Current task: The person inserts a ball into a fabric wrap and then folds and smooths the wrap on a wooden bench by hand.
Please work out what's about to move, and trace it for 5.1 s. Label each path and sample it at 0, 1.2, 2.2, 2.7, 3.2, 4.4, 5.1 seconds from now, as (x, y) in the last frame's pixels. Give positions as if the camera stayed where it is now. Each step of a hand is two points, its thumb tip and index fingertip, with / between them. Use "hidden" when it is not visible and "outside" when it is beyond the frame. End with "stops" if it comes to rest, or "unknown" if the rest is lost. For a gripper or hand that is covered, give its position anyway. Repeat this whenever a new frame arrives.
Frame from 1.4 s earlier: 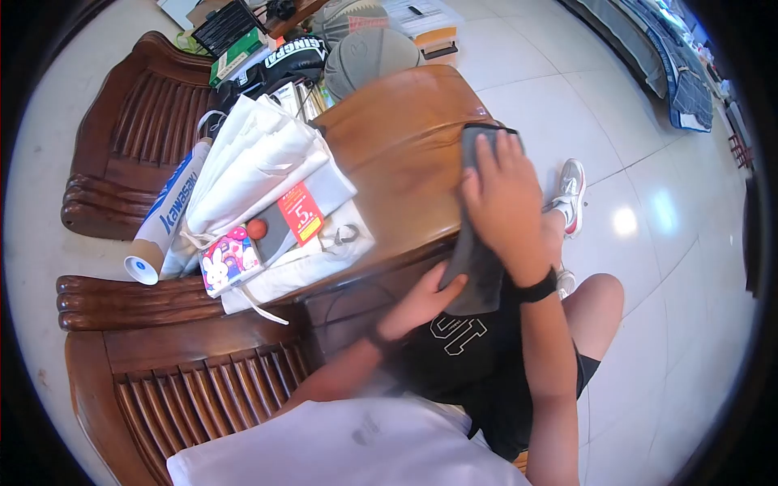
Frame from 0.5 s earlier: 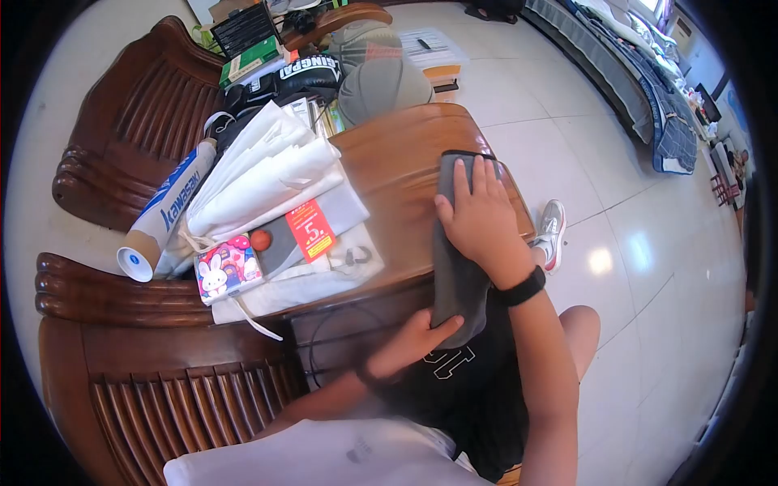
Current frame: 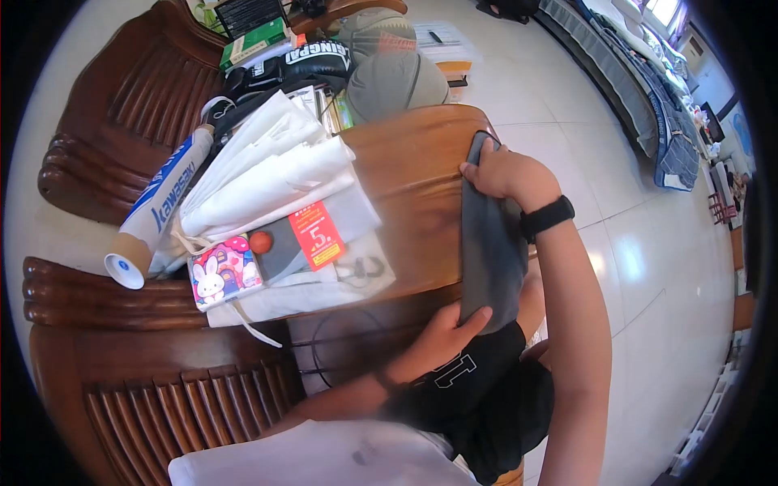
gray cloth with black trim: (491, 233) (492, 218) (441, 222) (531, 329) outside outside outside
left hand: (489, 313)/(491, 310) (476, 297)/(482, 299) (445, 309)/(455, 322) (500, 374)/(495, 352) outside outside/(497, 481) outside/(523, 481)
right hand: (465, 167)/(491, 145) (456, 155)/(489, 134) (389, 165)/(399, 125) (555, 298)/(556, 276) outside outside outside

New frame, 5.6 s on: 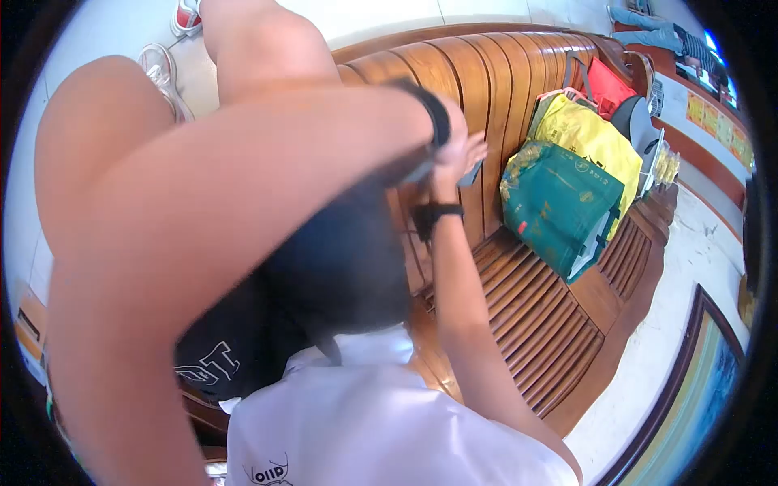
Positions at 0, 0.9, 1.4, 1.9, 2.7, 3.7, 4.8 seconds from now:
gray cloth with black trim: (425, 173) (414, 191) (411, 193) (424, 171) (444, 161) (491, 107) (445, 97)
left hand: (448, 154)/(431, 143) (394, 140)/(389, 135) (400, 153)/(393, 148) (452, 120)/(434, 115) (418, 131)/(433, 123) (421, 154)/(422, 138) (394, 114)/(390, 106)
right hand: (456, 127)/(481, 133) (445, 176)/(465, 166) unknown

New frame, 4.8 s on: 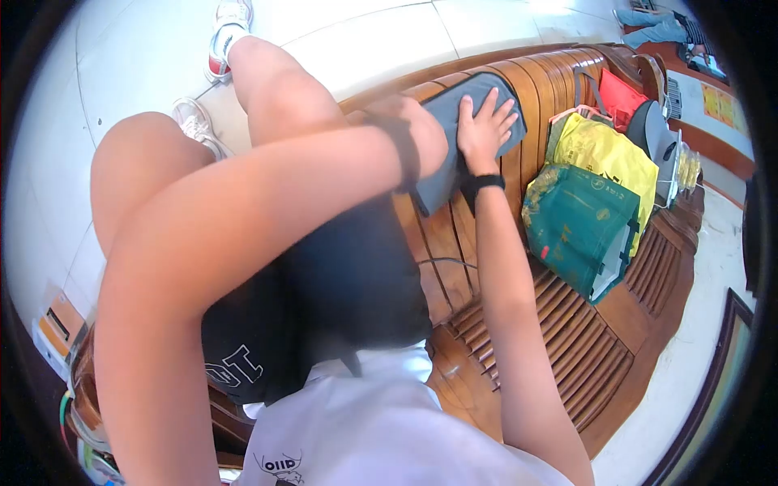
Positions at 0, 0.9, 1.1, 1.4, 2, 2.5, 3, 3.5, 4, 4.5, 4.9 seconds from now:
gray cloth with black trim: (452, 131) (438, 132) (456, 118) (457, 112) (442, 160) (474, 165) (439, 234) (465, 216) (457, 220) (471, 204) (459, 222)
left hand: (405, 152)/(402, 145) (415, 191)/(420, 177) (423, 167)/(435, 150) (418, 163)/(436, 137) (400, 218)/(412, 197) (427, 193)/(435, 181) (411, 255)/(409, 246) (425, 230)/(423, 226) (415, 234)/(413, 229) (429, 225)/(441, 220) (411, 249)/(419, 240)
right hand: (466, 99)/(498, 92) (458, 114)/(488, 102) (473, 93)/(499, 81) (477, 85)/(499, 74) (462, 152)/(490, 144) (496, 146)/(519, 144) (424, 244)/(457, 229) (467, 206)/(494, 192) (466, 208)/(493, 196) (483, 194)/(507, 186) (484, 203)/(505, 202)

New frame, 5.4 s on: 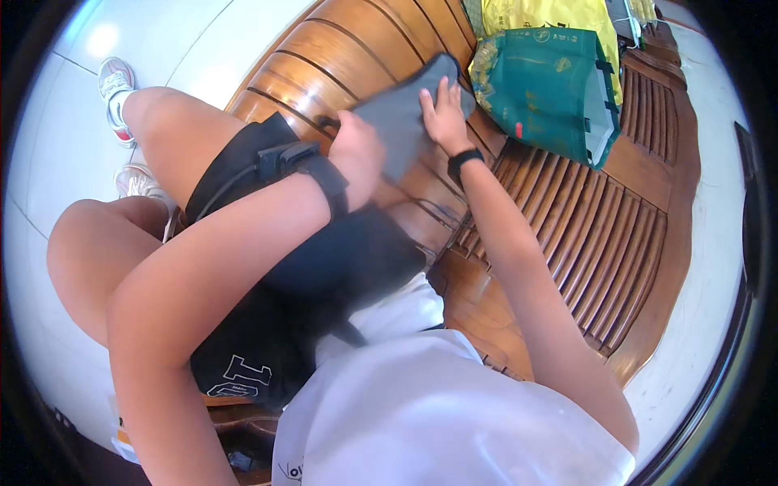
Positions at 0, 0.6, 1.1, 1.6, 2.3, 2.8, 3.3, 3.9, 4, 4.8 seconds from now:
gray cloth with black trim: (401, 119) (393, 111) (421, 144) (411, 123) (415, 110) (426, 133) (424, 120) (410, 116) (410, 115) (417, 110)
left hand: (350, 177)/(365, 150) (353, 170)/(360, 150) (369, 158)/(379, 142) (373, 141)/(371, 133) (383, 147)/(383, 141) (383, 156)/(383, 149) (390, 157)/(390, 151) (396, 174)/(375, 161) (395, 172)/(374, 161) (400, 169)/(394, 163)
right hand: (422, 93)/(447, 79) (421, 77)/(435, 66) (460, 130)/(465, 117) (438, 98)/(443, 91) (426, 86)/(434, 90) (447, 122)/(455, 124) (446, 108)/(450, 113) (429, 98)/(438, 96) (429, 97)/(437, 95) (430, 80)/(439, 80)

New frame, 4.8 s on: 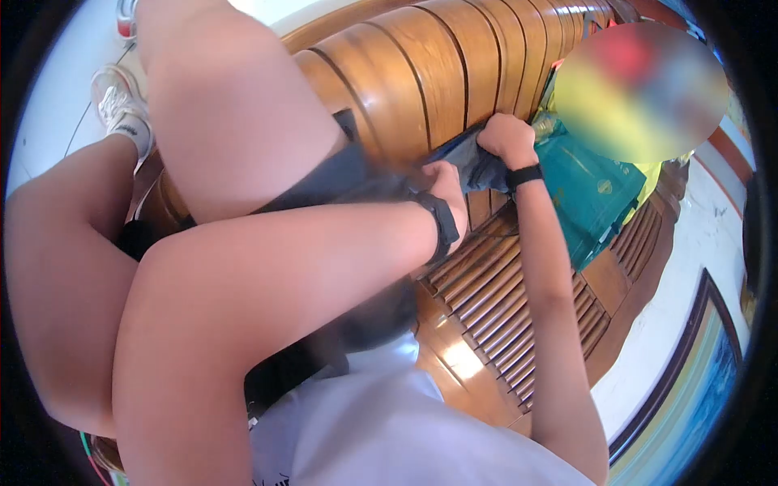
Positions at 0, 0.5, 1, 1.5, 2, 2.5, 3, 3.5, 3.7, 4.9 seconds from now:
gray cloth with black trim: (468, 160) (475, 177) (480, 176) (470, 165) (475, 156) (470, 163) (470, 165) (478, 179) (473, 169) (475, 175)
left hand: (433, 220)/(426, 206) (431, 205)/(427, 185) (441, 218)/(435, 195) (434, 209)/(427, 185) (442, 220)/(436, 197) (439, 220)/(433, 199) (429, 219)/(423, 198) (431, 214)/(423, 197) (427, 234)/(420, 221) (453, 206)/(423, 188)
right hand: (490, 133)/(494, 135) (490, 158)/(495, 156) (491, 160)/(498, 160) (476, 186)/(487, 185) (497, 143)/(504, 146) (492, 163)/(499, 164) (493, 156)/(497, 151) (497, 171)/(499, 172) (494, 149)/(495, 151) (491, 159)/(492, 162)

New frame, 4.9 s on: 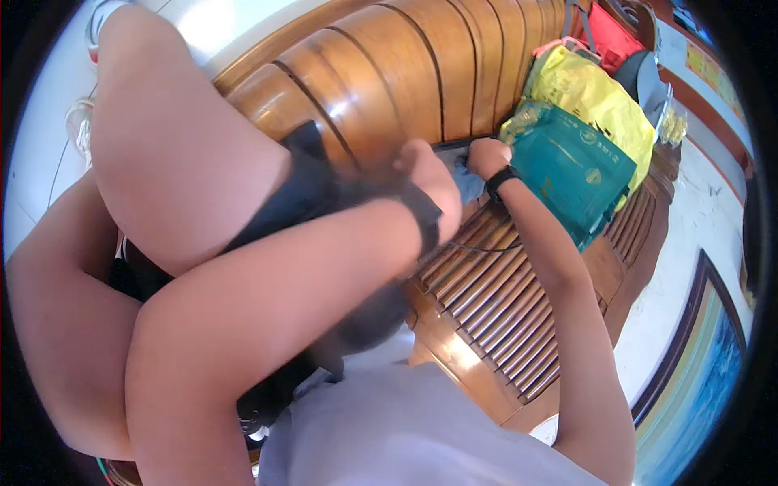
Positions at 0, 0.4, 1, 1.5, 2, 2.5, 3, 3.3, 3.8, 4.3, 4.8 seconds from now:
gray cloth with black trim: (457, 173) (466, 176) (453, 174) (453, 171) (457, 171) (452, 170) (450, 153) (454, 159) (451, 149) (451, 156) (446, 161)
left hand: (432, 209)/(402, 192) (412, 207)/(401, 195) (409, 210)/(398, 197) (417, 217)/(403, 205) (402, 207)/(397, 200) (405, 207)/(399, 201) (416, 208)/(400, 197) (427, 215)/(403, 200) (418, 208)/(400, 195) (415, 202)/(413, 185) (409, 217)/(399, 214)
right hand: (474, 153)/(476, 156) (465, 183)/(469, 183) (465, 155)/(468, 151) (469, 138)/(471, 141) (479, 141)/(480, 143) (468, 148)/(469, 148) (458, 157)/(465, 156) (468, 153)/(485, 147) (448, 161)/(476, 137) (452, 149)/(487, 131) (441, 158)/(478, 138)

